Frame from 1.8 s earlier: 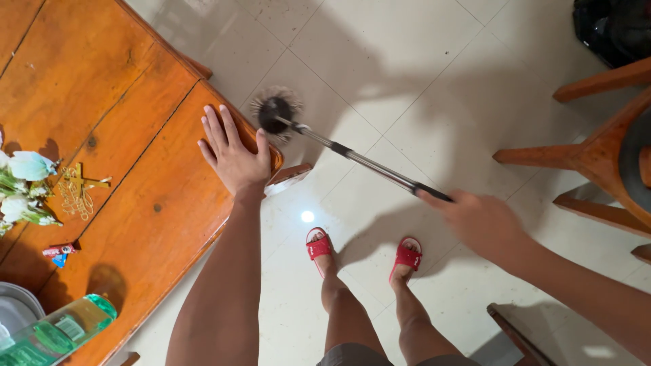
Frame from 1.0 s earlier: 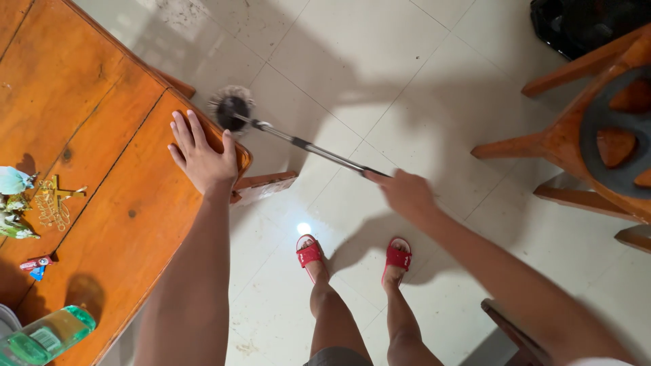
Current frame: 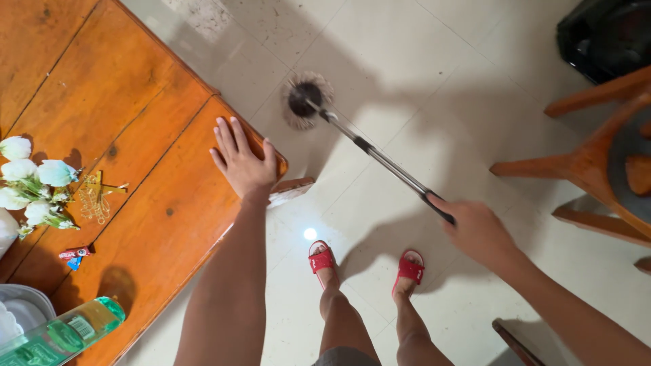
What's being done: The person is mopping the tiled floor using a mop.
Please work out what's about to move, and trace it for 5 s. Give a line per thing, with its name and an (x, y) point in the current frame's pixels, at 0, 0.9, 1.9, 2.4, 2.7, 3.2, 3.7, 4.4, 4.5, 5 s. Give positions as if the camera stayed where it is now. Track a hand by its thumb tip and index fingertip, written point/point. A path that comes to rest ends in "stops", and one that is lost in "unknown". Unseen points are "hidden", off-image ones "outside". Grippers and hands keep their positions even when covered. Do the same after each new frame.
spin mop with metal handle: (363, 144) (307, 88) (329, 124) (259, 50) (260, 46) (389, 118) (451, 155) (326, 39) (318, 26) (330, 33)
left hand: (266, 141)/(231, 118) (278, 141)/(242, 115) (282, 148)/(244, 123) (288, 147)/(251, 120) (282, 148)/(245, 121) (286, 149)/(249, 123) (280, 153)/(244, 130) (282, 163)/(247, 138) (282, 167)/(248, 141) (283, 173)/(249, 146)
right hand: (447, 220)/(431, 194) (377, 146)/(359, 126) (417, 188)/(402, 164) (311, 99)/(301, 81) (315, 96)/(306, 78) (504, 191)/(482, 163) (597, 253)/(579, 219) (386, 84)/(376, 68) (369, 72)/(361, 56) (391, 80)/(380, 63)

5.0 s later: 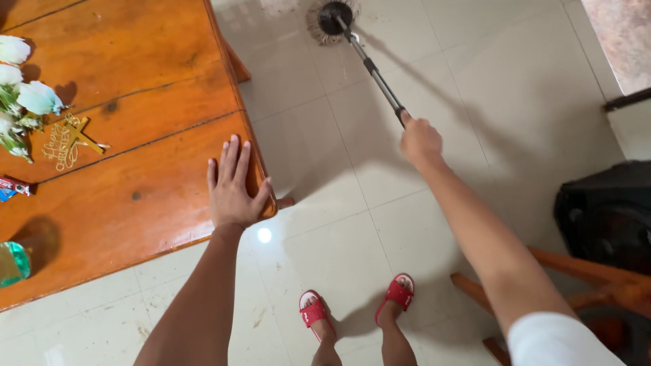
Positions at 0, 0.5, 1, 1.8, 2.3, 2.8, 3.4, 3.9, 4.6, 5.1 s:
spin mop with metal handle: (369, 65) (448, 209) (434, 189) (356, 22) (405, 101) (488, 214) (445, 119) (399, 30) (438, 170) (450, 204)
left hand: (269, 181)/(246, 141) (274, 184)/(251, 147) (273, 184)/(249, 149) (270, 194)/(247, 155) (274, 193)/(252, 155) (282, 191)/(259, 154) (276, 201)/(254, 163) (275, 202)/(253, 165) (280, 196)/(259, 160) (281, 196)/(257, 160)
right hand: (407, 133)/(404, 113) (574, 344)/(566, 306) (538, 295)/(531, 266) (382, 80)/(381, 64) (460, 172)/(456, 151) (630, 344)/(624, 307) (516, 188)/(511, 167) (426, 90)/(425, 72) (506, 274)/(503, 241) (536, 330)/(531, 294)

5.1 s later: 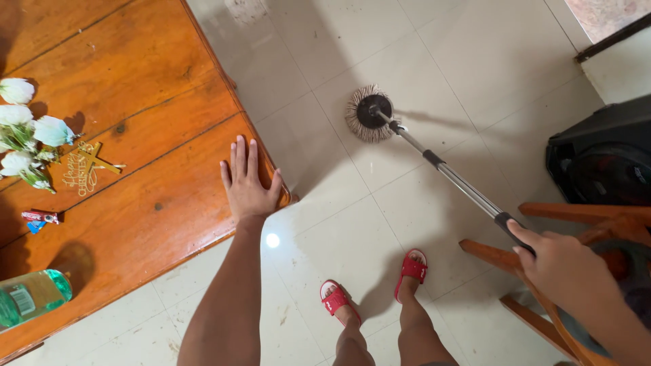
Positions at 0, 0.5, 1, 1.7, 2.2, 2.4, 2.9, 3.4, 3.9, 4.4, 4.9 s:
spin mop with metal handle: (432, 159) (393, 60) (381, 1) (442, 124) (413, 61) (400, 21) (386, 9) (419, 93) (437, 169) (394, 83) outside
left hand: (277, 170)/(251, 138) (282, 174)/(257, 141) (280, 176)/(258, 142) (278, 181)/(253, 148) (279, 177)/(255, 145) (279, 177)/(256, 144) (277, 175)/(256, 142) (291, 181)/(267, 147) (281, 151)/(257, 130) (272, 138)/(241, 102) (283, 144)/(255, 107)
right hand: (521, 254)/(513, 224) (439, 123)/(436, 103) (411, 56)/(412, 39) (537, 206)/(526, 175) (463, 125)/(458, 105) (438, 74)/(435, 55) (408, 56)/(410, 53) (466, 170)/(461, 144) (523, 259)/(514, 227) (453, 154)/(442, 131) (384, 30)/(372, 16)

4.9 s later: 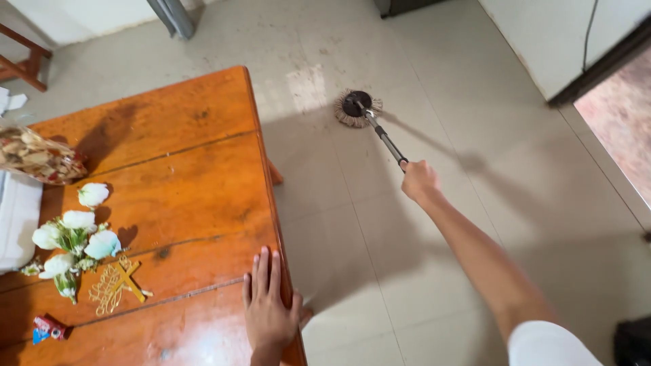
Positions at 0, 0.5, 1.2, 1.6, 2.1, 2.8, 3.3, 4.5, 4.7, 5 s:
spin mop with metal handle: (380, 131) (379, 124) (432, 295) (394, 261) (335, 124) (339, 156) (388, 300) (282, 119) (290, 137) (316, 188)
left hand: (293, 291)/(272, 251) (293, 294)/(272, 254) (291, 286)/(271, 248) (288, 291)/(266, 253) (288, 286)/(267, 243) (293, 289)/(273, 245) (294, 278)/(272, 237) (283, 283)/(263, 243) (284, 289)/(265, 245) (288, 289)/(267, 245)
right hand: (412, 178)/(401, 163) (402, 170)/(399, 160) outside outside/(458, 335) (356, 170)/(355, 159) (367, 218)/(365, 199) outside (301, 160)/(302, 154) (313, 187)/(311, 174) (349, 265)/(354, 253)

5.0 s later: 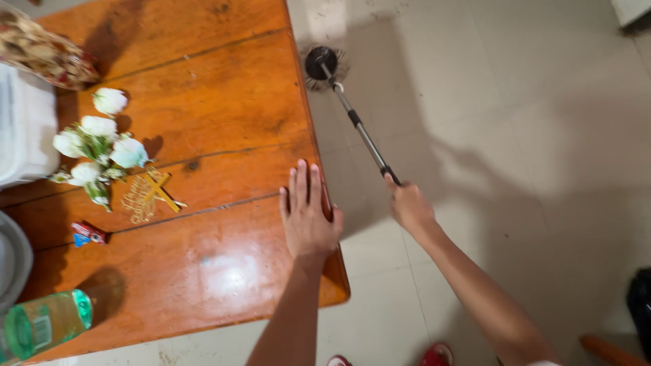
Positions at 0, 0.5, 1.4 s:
spin mop with metal handle: (354, 117) (381, 196) (280, 68)
left hand: (334, 209)/(313, 166) (334, 205)/(313, 163) (313, 214)/(291, 176)
right hand: (389, 194)/(393, 184) (444, 308)/(433, 274) (306, 107)/(310, 113)

